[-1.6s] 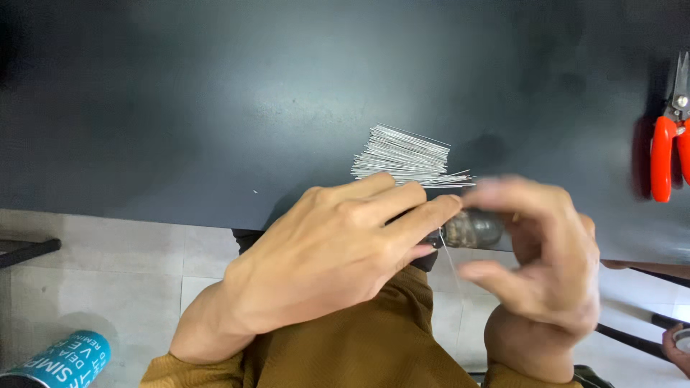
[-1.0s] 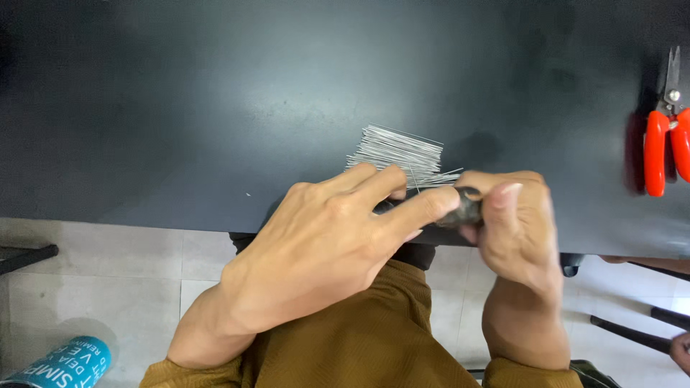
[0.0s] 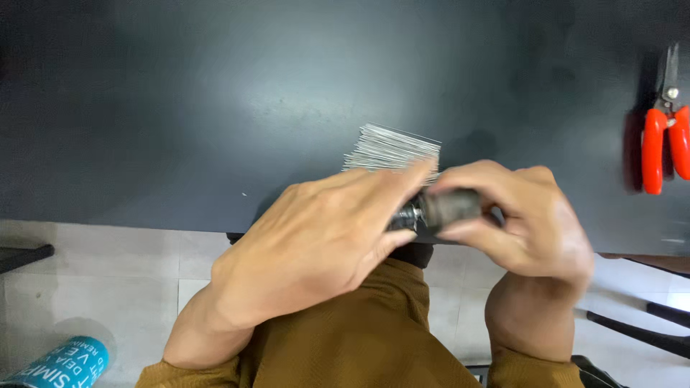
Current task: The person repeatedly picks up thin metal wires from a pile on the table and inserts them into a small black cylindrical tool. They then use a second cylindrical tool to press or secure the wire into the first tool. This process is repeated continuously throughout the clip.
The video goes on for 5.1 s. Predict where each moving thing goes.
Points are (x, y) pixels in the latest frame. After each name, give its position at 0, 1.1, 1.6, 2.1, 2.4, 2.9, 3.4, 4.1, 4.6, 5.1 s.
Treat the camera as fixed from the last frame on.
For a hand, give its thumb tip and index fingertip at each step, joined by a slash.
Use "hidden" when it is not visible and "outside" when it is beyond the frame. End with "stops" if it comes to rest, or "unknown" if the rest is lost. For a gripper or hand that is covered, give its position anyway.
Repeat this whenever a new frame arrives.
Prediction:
black cylindrical tool with metal pin: (392, 219) (361, 208) (322, 177) (333, 130) (304, 146) (319, 175) (409, 242) (397, 239) (398, 234) (376, 265)
worn gray-brown cylindrical tool with center hole: (452, 207) (518, 174) (509, 173) (500, 178) (458, 175) (521, 186) (462, 232) (453, 181) (457, 178) (457, 175)
pile of straight metal wires: (395, 151) (395, 151) (395, 151) (395, 151) (401, 160) (406, 155) (407, 157) (403, 162) (401, 157) (407, 160)
thin metal wire: (416, 217) (395, 206) (358, 173) hidden hidden hidden hidden hidden hidden hidden
left hand: (408, 241)/(422, 183) (382, 221)/(391, 193) (347, 186)/(350, 162) (345, 140)/(366, 44) (330, 146)/(326, 93) (348, 182)/(343, 167) (441, 252)/(434, 235) (430, 247)/(433, 225) (428, 244)/(422, 230) (410, 275)/(403, 252)
right hand: (457, 216)/(451, 212) (477, 154)/(485, 152) (469, 155)/(479, 151) (455, 165)/(471, 156) (387, 187)/(440, 148) (461, 153)/(485, 145) (428, 222)/(460, 139) (399, 195)/(432, 130) (406, 167)/(417, 153) (391, 192)/(430, 135)

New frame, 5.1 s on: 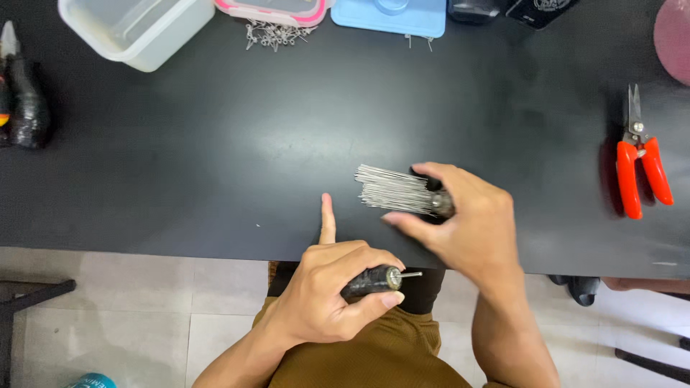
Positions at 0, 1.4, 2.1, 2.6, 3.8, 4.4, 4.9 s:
black cylindrical tool with metal pin: (370, 283) (382, 256) (304, 200) (343, 249) (366, 246) (368, 245) (389, 255)
worn gray-brown cylindrical tool with center hole: (442, 203) (450, 232) (466, 219) (524, 229) (453, 244) (437, 244) (441, 251)
thin metal wire: hidden hidden hidden (430, 250) (410, 214) (406, 213) (410, 253)
left hand: (399, 291)/(394, 271) (408, 270)/(415, 251) (338, 203)/(333, 177) (365, 265)/(392, 229) (398, 279)/(409, 225) (399, 260)/(404, 220) (407, 277)/(417, 228)
right hand: (384, 219)/(417, 168) (421, 214)/(446, 152) (424, 194)/(422, 198) (453, 223)/(461, 220) (460, 255)/(467, 226) (429, 258)/(450, 242) (450, 258)/(449, 244)

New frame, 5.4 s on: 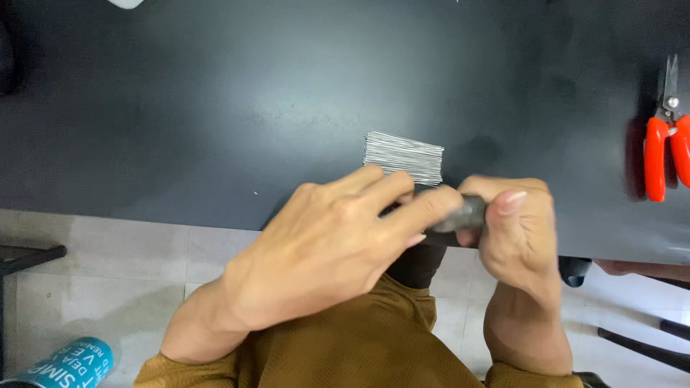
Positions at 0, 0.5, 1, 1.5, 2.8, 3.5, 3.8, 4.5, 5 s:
black cylindrical tool with metal pin: (397, 212) (399, 219) (405, 213) (404, 213) (282, 125) (332, 189) (370, 239) (379, 247) (377, 248)
worn gray-brown cylindrical tool with center hole: (458, 213) (451, 211) (448, 203) (440, 206) (486, 191) (539, 188) (562, 212) (526, 208) (521, 209)
thin metal wire: (423, 230) (418, 231) (420, 210) (415, 209) (321, 66) hidden hidden hidden hidden
thin metal wire: hidden hidden hidden hidden hidden (445, 167) (452, 247) (434, 245) (431, 246)
left hand: (390, 223)/(456, 190) (409, 236)/(430, 184) (405, 224)/(448, 165) (403, 219)/(439, 147) (311, 142)/(314, 82) (369, 204)/(385, 160) (390, 266)/(436, 223) (396, 273)/(436, 250) (394, 276)/(435, 252)
right hand: (510, 199)/(448, 215) (459, 242)/(454, 178) (453, 207)/(446, 205) (466, 194)/(486, 223) (434, 174)/(447, 155) (470, 162)/(475, 164) (487, 214)/(488, 206) (461, 217)/(460, 210) (459, 218)/(457, 213)

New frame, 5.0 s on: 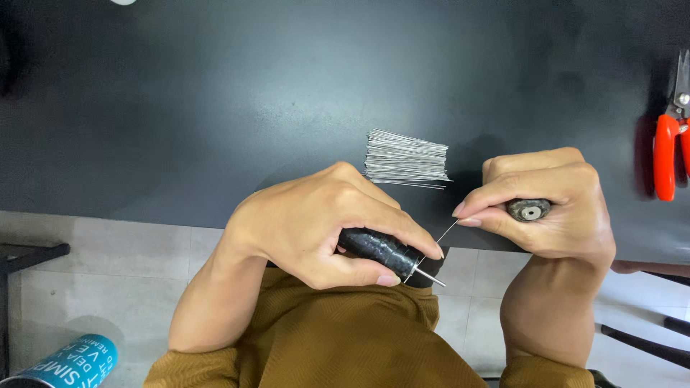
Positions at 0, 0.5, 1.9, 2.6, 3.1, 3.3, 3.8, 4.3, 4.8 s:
black cylindrical tool with metal pin: (379, 249) (390, 221) (422, 234) (402, 212) (404, 215) (394, 206) (401, 214) (383, 215) (345, 182)
worn gray-brown cylindrical tool with center hole: (527, 209) (488, 219) (477, 226) (458, 204) (456, 204) (453, 200) (458, 204) (511, 187) (496, 188)
thin metal wire: (434, 247) (437, 184) (454, 258) (425, 216) (426, 225) (425, 220) (422, 208) (413, 214) hidden
left hand: (396, 278)/(439, 254) (426, 256)/(440, 202) (431, 242)/(450, 201) (408, 219)/(437, 187) (409, 228)/(431, 169) (398, 212)/(434, 180) (413, 230)/(436, 142) (407, 228)/(412, 194) (364, 191)/(372, 164)
right hand: (463, 218)/(461, 213) (491, 231)/(507, 201) (503, 244)/(496, 211) (491, 215)/(478, 196) (449, 225)/(447, 180) (495, 187)/(454, 196) (468, 223)/(478, 208) (461, 165)/(482, 155) (451, 165)/(457, 161)

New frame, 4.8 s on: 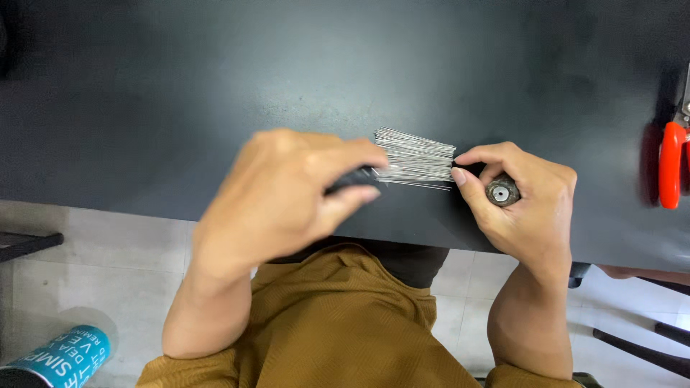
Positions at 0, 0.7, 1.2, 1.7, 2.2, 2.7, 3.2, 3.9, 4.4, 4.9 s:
black cylindrical tool with metal pin: (350, 180) (343, 173) (379, 238) (382, 243) (385, 240) (395, 212) (399, 217) (409, 215) (412, 220) (416, 216)
worn gray-brown cylindrical tool with center hole: (502, 191) (504, 194) (569, 222) (542, 215) (527, 202) (491, 217) (471, 218) (481, 219) (468, 212) (467, 207)
thin metal wire: hidden hidden (457, 255) (437, 249) (445, 231) (444, 180) (435, 186) (430, 205) (433, 236) (435, 217)
left hand: (370, 190)/(379, 163) (377, 190)/(396, 136) (402, 267)/(450, 223) (397, 272)/(451, 238) (408, 268)/(446, 244) (429, 233)/(445, 186) (430, 238)/(440, 192) (412, 221)/(482, 187) (416, 238)/(444, 187) (408, 221)/(464, 169)
right hand: (457, 166)/(463, 162) (452, 164)/(454, 166) (489, 220)/(494, 209) (469, 222)/(469, 215) (481, 231)/(490, 191) (465, 239)/(513, 207) (458, 236)/(503, 209) (506, 220)/(459, 206) (482, 232)/(470, 180) (472, 213)/(475, 206)

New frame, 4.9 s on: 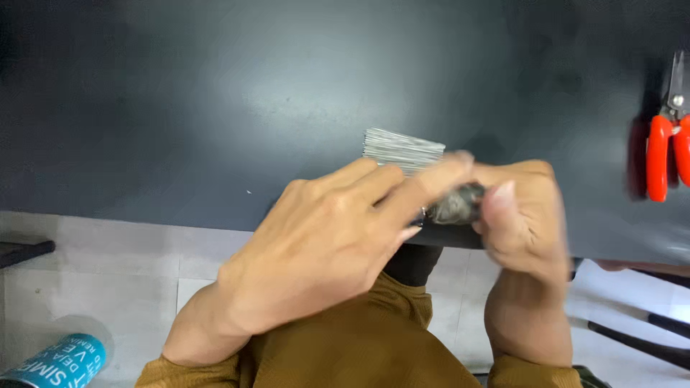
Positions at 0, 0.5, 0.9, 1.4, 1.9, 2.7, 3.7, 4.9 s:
black cylindrical tool with metal pin: (405, 216) (410, 220) (383, 215) (357, 197) (271, 117) (364, 232) (378, 240) (413, 231)
worn gray-brown cylindrical tool with center hole: (456, 205) (448, 213) (508, 180) (493, 183) (482, 190) (576, 212) (505, 190) (467, 229)
thin metal wire: (424, 216) (419, 216) (415, 212) (391, 193) hidden hidden hidden hidden
thin metal wire: hidden hidden hidden hidden hidden (463, 231) (443, 218) (437, 230)
left hand: (398, 220)/(452, 168) (403, 216)/(437, 155) (404, 239)/(420, 161) (379, 209)/(389, 178) (294, 127)/(269, 0) (390, 253)/(433, 209) (405, 271)/(439, 237) (426, 253)/(443, 203)
right hand: (461, 211)/(465, 204) (472, 198)/(488, 231) (468, 183)/(493, 157) (450, 159)/(460, 161) (423, 180)/(435, 158) (495, 201)/(506, 194) (483, 224)/(480, 176) (481, 227)/(473, 217)

